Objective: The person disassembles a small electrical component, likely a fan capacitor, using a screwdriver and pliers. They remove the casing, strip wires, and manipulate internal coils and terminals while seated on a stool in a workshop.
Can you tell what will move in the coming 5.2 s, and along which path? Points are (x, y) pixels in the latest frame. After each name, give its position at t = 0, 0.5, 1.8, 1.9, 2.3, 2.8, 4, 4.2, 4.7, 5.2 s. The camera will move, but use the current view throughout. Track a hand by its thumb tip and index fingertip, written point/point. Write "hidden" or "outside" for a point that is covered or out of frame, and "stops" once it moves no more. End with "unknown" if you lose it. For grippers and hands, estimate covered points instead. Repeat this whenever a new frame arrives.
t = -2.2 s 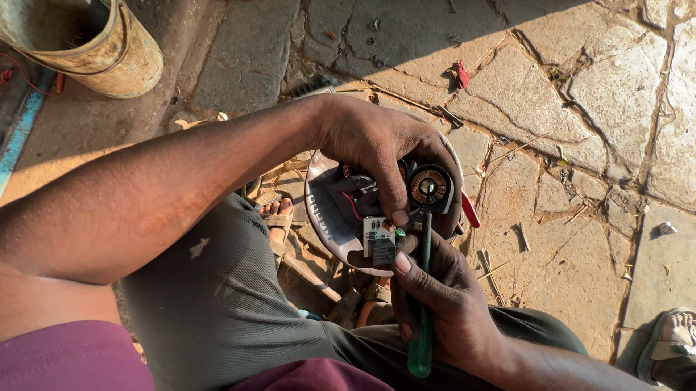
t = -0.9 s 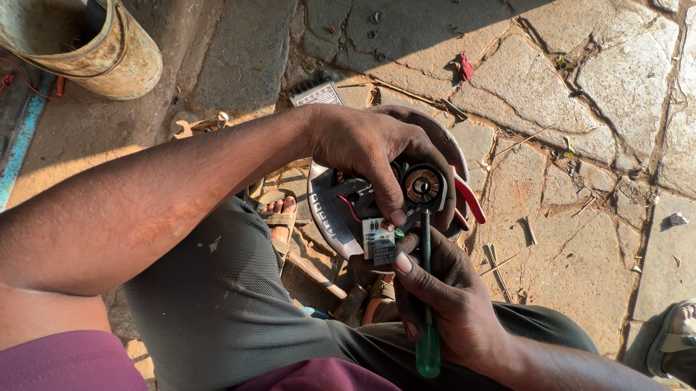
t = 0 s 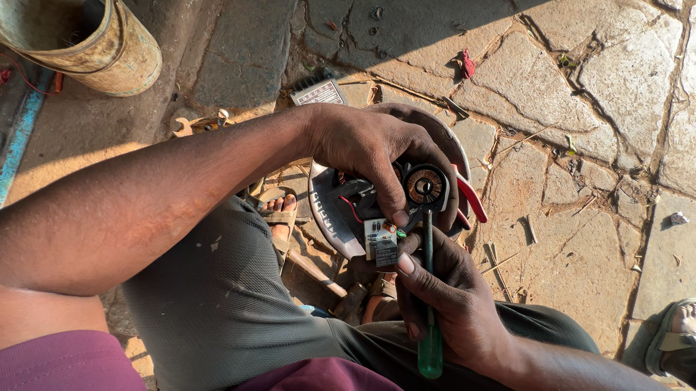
left hand: (399, 230)/(453, 217) (398, 230)/(450, 217) (397, 229)/(451, 194) (398, 230)/(450, 185) (395, 231)/(447, 203) (391, 232)/(444, 215) (391, 228)/(445, 207) (391, 228)/(441, 208) (391, 230)/(440, 214) (388, 223)/(436, 198)

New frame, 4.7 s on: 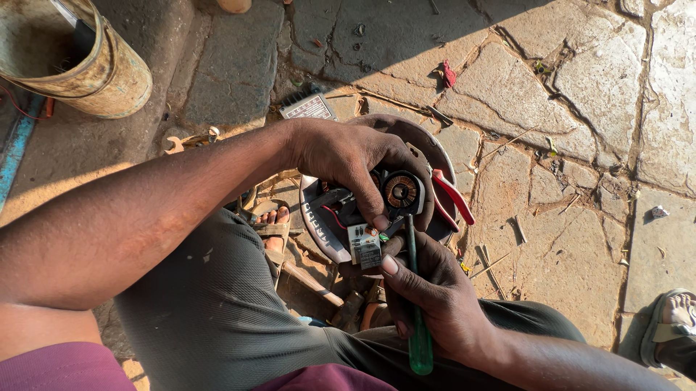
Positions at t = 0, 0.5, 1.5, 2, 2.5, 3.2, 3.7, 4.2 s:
green-handled screwdriver: (416, 304) (416, 304) (417, 304) (417, 304) (443, 304) (429, 304) (431, 306) (431, 312)
electrical assembly with copper coil and circuit board: (380, 212) (378, 212) (378, 211) (378, 210) (402, 203) (396, 211) (397, 213) (398, 217)
left hand: (378, 233)/(426, 216) (376, 227)/(422, 201) (376, 235)/(420, 216) (373, 230)/(416, 213) (403, 223)/(457, 204) (392, 229)/(452, 220) (395, 234)/(450, 228) (397, 246)/(453, 233)
right hand: (388, 260)/(387, 258) (388, 260)/(386, 258) (388, 260)/(385, 259) (388, 260)/(386, 260) (419, 258)/(409, 249) (404, 268)/(400, 261) (408, 269)/(403, 261) (408, 274)/(406, 263)

